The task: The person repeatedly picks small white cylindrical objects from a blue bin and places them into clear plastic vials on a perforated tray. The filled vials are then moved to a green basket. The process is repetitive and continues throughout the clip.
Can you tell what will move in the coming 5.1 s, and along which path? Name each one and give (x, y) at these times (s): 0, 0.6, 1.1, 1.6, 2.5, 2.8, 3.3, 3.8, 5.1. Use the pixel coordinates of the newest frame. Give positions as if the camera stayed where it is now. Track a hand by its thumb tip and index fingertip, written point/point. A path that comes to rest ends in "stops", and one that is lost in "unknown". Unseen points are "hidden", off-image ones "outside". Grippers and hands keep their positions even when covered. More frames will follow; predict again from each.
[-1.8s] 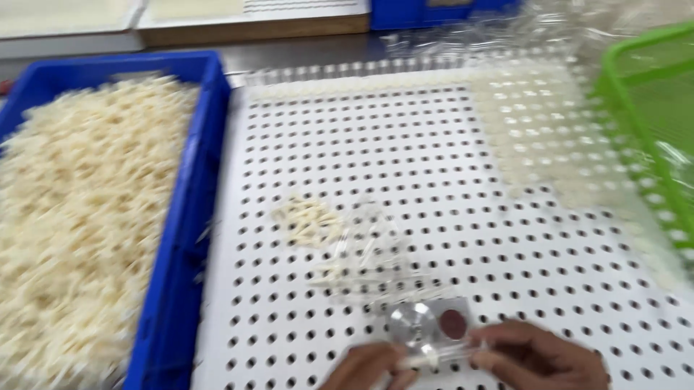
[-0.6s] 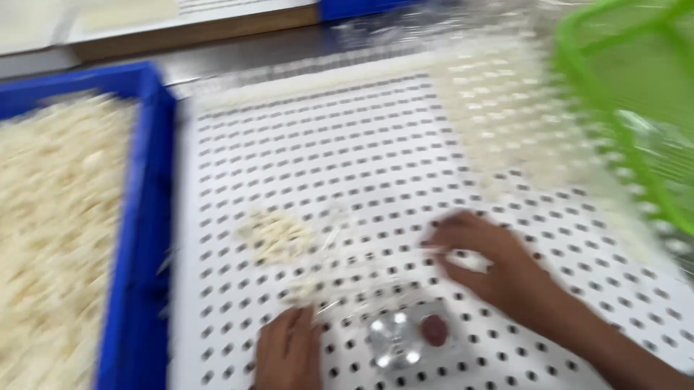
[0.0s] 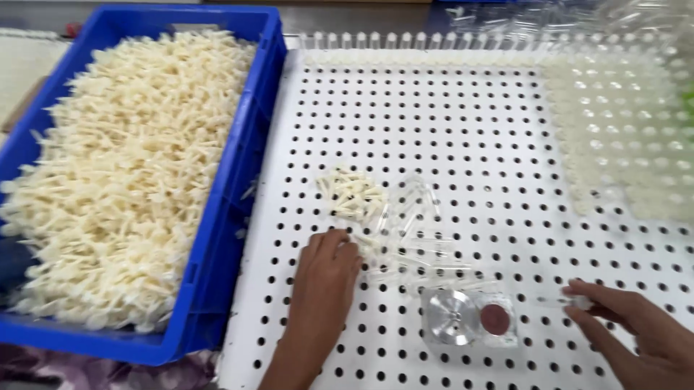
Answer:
clear plastic vial: (562, 301) (514, 312) (478, 354) (490, 358) hidden hidden hidden hidden hidden
white plastic nozzle insert: hidden hidden (434, 355) (464, 355) hidden hidden hidden hidden hidden
clear plastic vial: hidden hidden hidden hidden hidden hidden (522, 265) (536, 273) (517, 320)
left hand: (357, 262)/(355, 252) (371, 314)/(373, 297) (421, 350)/(428, 344) (451, 364)/(451, 352) (355, 224)/(360, 204) (351, 241)/(361, 227) (360, 228)/(358, 219) (361, 228)/(359, 218) (363, 296)/(361, 285)
right hand: (572, 316)/(574, 292) (527, 330)/(524, 299) (513, 365)/(503, 339) (513, 360)/(519, 349) (586, 220)/(592, 189) (453, 272)/(450, 260) (527, 278)/(545, 235) (563, 273)/(563, 238) (536, 333)/(535, 307)

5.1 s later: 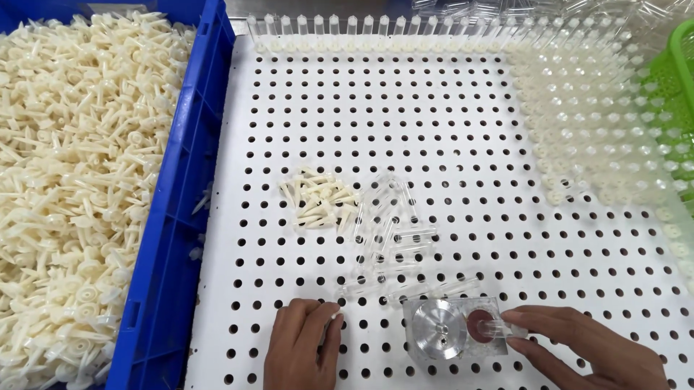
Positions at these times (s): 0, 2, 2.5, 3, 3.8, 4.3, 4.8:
right hand: (519, 341)/(516, 313) (647, 204)/(655, 180) (498, 277)/(444, 271) (583, 304)/(535, 293) (483, 271)/(471, 264) unknown

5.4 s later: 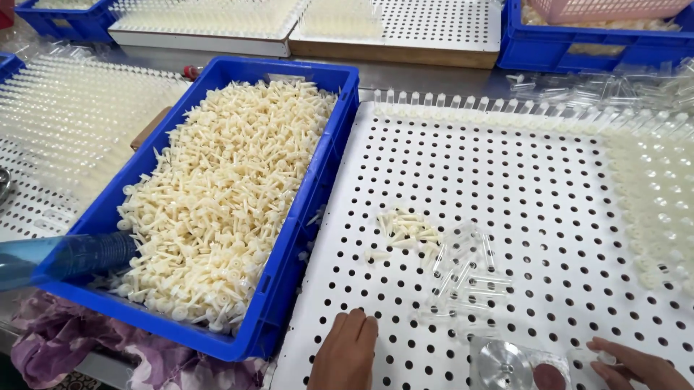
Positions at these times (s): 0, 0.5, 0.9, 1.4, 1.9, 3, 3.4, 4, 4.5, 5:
clear plastic vial: (591, 356) (555, 381) outside (572, 381) (579, 383) outside outside hidden hidden hidden
white plastic nozzle insert: (447, 361) (462, 386) outside (452, 381) (423, 364) outside outside hidden hidden hidden
clear plastic vial: hidden hidden hidden hidden hidden hidden hidden hidden (493, 298) (553, 343)
left hand: (378, 328)/(379, 318) (445, 369)/(449, 372) (463, 387)/(465, 387) (455, 382)/(459, 377) (425, 369)/(423, 360) outside outside (391, 353)/(388, 335) (374, 272)/(376, 254) (365, 274)/(376, 254)

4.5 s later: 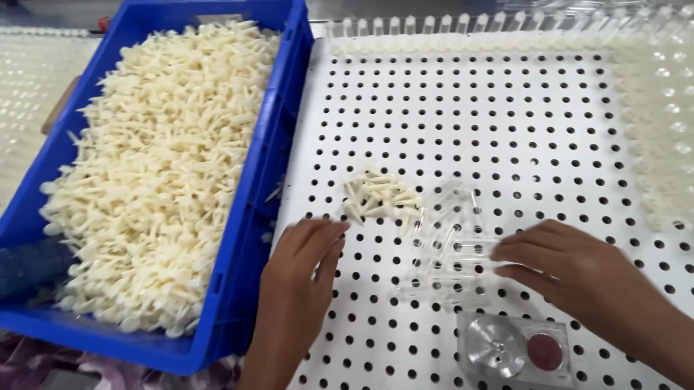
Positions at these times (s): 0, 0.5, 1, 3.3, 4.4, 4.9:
clear plastic vial: (477, 258) (542, 302) (615, 351) hidden hidden hidden
left hand: (339, 244)/(340, 223) (333, 242)/(345, 219) (386, 324)/(392, 307) unknown
right hand: (513, 274)/(505, 253) (609, 335)/(609, 307) (637, 361)/(643, 333) (683, 285)/outside (481, 288)/(464, 204) (165, 158)/(196, 137)

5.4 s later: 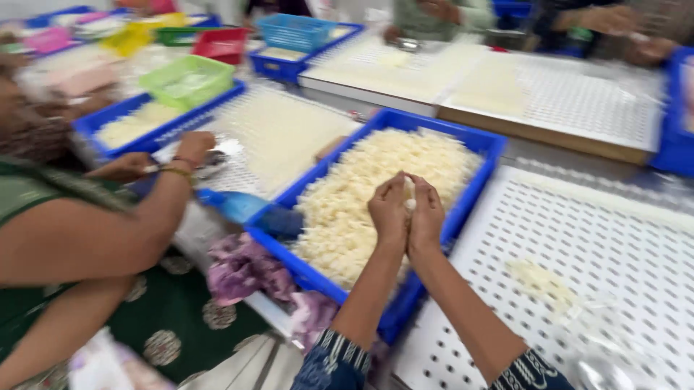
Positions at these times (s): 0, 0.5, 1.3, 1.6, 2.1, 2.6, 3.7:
handful of white plastic inserts: (409, 202) (518, 283) (523, 291) stops
handful of clear plastic vials: hidden hidden outside outside outside outside (634, 347)
left hand: (400, 180)/(403, 179) (501, 270)/(514, 275) (502, 305)/(503, 288) outside outside outside (613, 285)/(623, 285)
right hand: (423, 184)/(413, 178) (533, 285)/(534, 267) outside outside outside outside outside

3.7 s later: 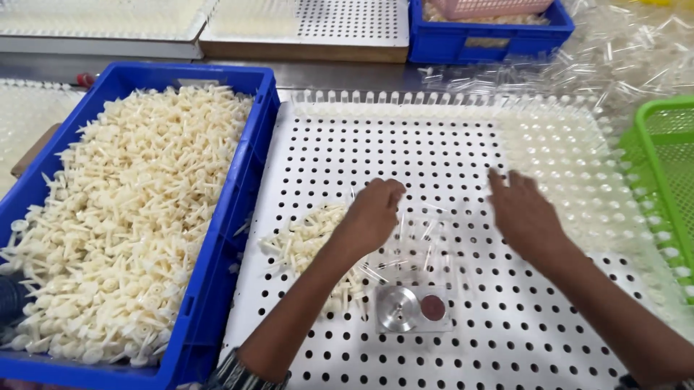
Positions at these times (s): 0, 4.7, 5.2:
clear plastic vial: hidden (537, 321) (476, 324)
right hand: (486, 205)/(490, 179) (536, 332)/(535, 309) (494, 337)/(489, 313)

